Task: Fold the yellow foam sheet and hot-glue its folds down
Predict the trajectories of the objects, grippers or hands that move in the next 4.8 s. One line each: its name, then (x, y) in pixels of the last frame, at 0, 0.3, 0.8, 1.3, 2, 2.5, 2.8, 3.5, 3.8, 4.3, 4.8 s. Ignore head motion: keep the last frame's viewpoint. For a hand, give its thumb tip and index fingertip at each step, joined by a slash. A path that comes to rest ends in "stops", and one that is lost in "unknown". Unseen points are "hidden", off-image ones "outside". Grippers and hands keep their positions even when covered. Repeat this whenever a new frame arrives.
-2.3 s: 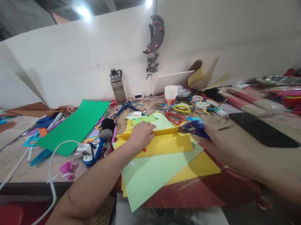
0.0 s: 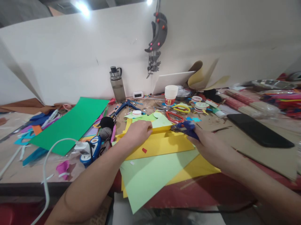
folded yellow foam sheet: (157, 142) (157, 143) (156, 143) (150, 132) (151, 133) stops
blue hot glue gun: (187, 128) (179, 130) (173, 130) (163, 120) (160, 120) (153, 123) (156, 122) (162, 123) (157, 126) (143, 128) (169, 123)
left hand: (151, 131)/(151, 131) (149, 131)/(148, 133) (148, 129)/(148, 131) (143, 120)/(143, 121) (133, 127)/(133, 127) (131, 129)/(131, 127) (125, 132)/(126, 129) (123, 132)/(125, 131) (123, 131)/(125, 131) (126, 131)/(125, 130) (133, 130)/(132, 126)
right hand: (189, 134)/(188, 132) (182, 137)/(179, 135) (178, 137)/(176, 137) (166, 127)/(167, 126) (162, 126)/(164, 126) (156, 127)/(158, 127) (158, 127)/(161, 127) (164, 128)/(166, 128) (161, 130)/(162, 130) (147, 131)/(148, 131) (171, 128)/(172, 127)

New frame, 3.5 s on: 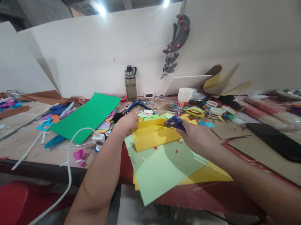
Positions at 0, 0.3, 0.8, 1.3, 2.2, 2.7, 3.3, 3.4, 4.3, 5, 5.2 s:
folded yellow foam sheet: (164, 133) (164, 133) (164, 133) (162, 134) (164, 135) (163, 135) (166, 135) (167, 134) (162, 141) stops
blue hot glue gun: (175, 122) (170, 125) (155, 125) (183, 124) (194, 127) (188, 124) (195, 129) (196, 128) (192, 130) (193, 128) (178, 129)
left hand: (134, 128)/(136, 127) (134, 127)/(136, 127) (137, 127)/(136, 126) (145, 127)/(143, 123) (153, 123)/(151, 125) (153, 124)/(151, 125) (154, 126)/(153, 127) (157, 127)/(155, 127) (154, 125)/(154, 129) stops
right hand: (177, 128)/(179, 129) (174, 129)/(175, 130) (159, 129)/(160, 129) (184, 129)/(185, 128) (192, 132)/(193, 133) (189, 129)/(191, 130) (194, 134)/(196, 135) (196, 133)/(197, 134) (195, 134)/(195, 135) (194, 132)/(195, 133) (183, 134)/(183, 133)

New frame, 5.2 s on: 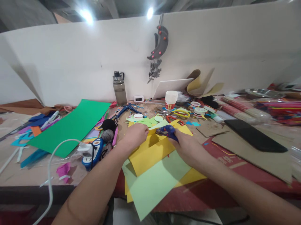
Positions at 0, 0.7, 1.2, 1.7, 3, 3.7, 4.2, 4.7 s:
folded yellow foam sheet: (154, 147) (148, 145) (149, 147) (146, 146) (147, 150) (148, 151) (155, 150) (160, 152)
blue hot glue gun: (167, 132) (177, 138) (186, 129) (178, 128) (193, 139) (184, 139) (196, 143) (217, 140)
left hand: (146, 130)/(147, 134) (137, 131)/(138, 133) (138, 131)/(138, 134) (135, 131)/(135, 134) (137, 133)/(138, 136) (139, 133)/(140, 135) (146, 133)/(146, 137) (161, 149)/(161, 137)
right hand: (172, 137)/(172, 136) (180, 143)/(179, 142) (185, 134)/(185, 132) (178, 134)/(179, 133) (194, 146)/(192, 140) (185, 145)/(185, 144) (199, 150)/(198, 148) (216, 147)/(220, 154)

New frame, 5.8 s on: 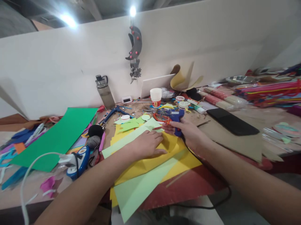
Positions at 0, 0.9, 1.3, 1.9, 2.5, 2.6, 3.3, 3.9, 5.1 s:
folded yellow foam sheet: (150, 156) (149, 153) (149, 157) (148, 153) (138, 143) (132, 129) (139, 138) (142, 135) (136, 131)
blue hot glue gun: (174, 118) (174, 121) (162, 124) (177, 119) (194, 104) (194, 102) (160, 123) (154, 127) (139, 124)
left hand: (167, 153)/(164, 141) (146, 165)/(149, 145) (145, 159)/(152, 146) (134, 147)/(135, 142) (129, 137)/(126, 136) (127, 131)/(124, 130) (156, 155)/(157, 145) (154, 157)/(150, 155) (126, 143)/(124, 146)
right hand: (168, 123)/(170, 120) (166, 124)/(168, 121) (157, 129)/(158, 125) (169, 123)/(170, 119) (184, 111)/(184, 106) (183, 110)/(183, 105) (157, 133)/(156, 129) (156, 134)/(152, 130) (138, 131)/(140, 131)

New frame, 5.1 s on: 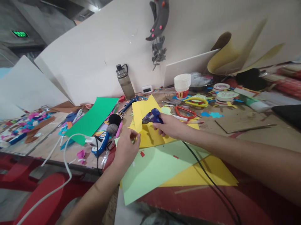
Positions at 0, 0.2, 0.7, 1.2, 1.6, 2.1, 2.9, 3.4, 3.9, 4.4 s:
folded yellow foam sheet: (150, 123) (149, 124) (150, 124) (153, 129) (153, 129) (154, 125) (158, 151) (175, 125) (170, 126) (171, 121)
blue hot glue gun: (154, 117) (152, 120) (153, 120) (154, 128) (150, 132) (151, 125) (167, 154) (172, 121) (165, 121) (162, 121)
left hand: (138, 134)/(136, 136) (135, 135)/(135, 138) (129, 133)/(128, 135) (130, 132)/(132, 129) (133, 135)/(137, 132) (135, 132)/(140, 129) (128, 144)/(138, 137) (148, 116)/(154, 114) (144, 117)/(146, 121) (145, 119)/(147, 121)
right hand: (152, 124)/(154, 124) (152, 128)/(154, 128) (152, 127)/(152, 127) (156, 134)/(156, 131) (150, 136)/(154, 134) (153, 131)/(156, 130) (174, 157)/(173, 158) (175, 128)/(178, 125) (168, 127)/(172, 125) (164, 127)/(168, 125)

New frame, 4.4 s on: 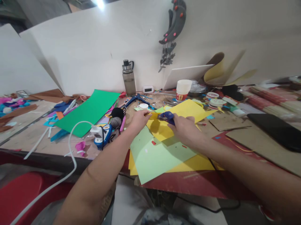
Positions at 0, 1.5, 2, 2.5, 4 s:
blue hot glue gun: (167, 117) (167, 121) (174, 117) (162, 121) (157, 120)
left hand: (151, 114)/(152, 117) (148, 116)/(149, 118) (149, 116)/(148, 119) (148, 116)/(147, 119) (147, 116)/(145, 120)
right hand: (169, 123)/(171, 121) (170, 125)/(171, 124) (172, 124)/(174, 123) (166, 125)/(167, 124) (159, 125)/(160, 123)

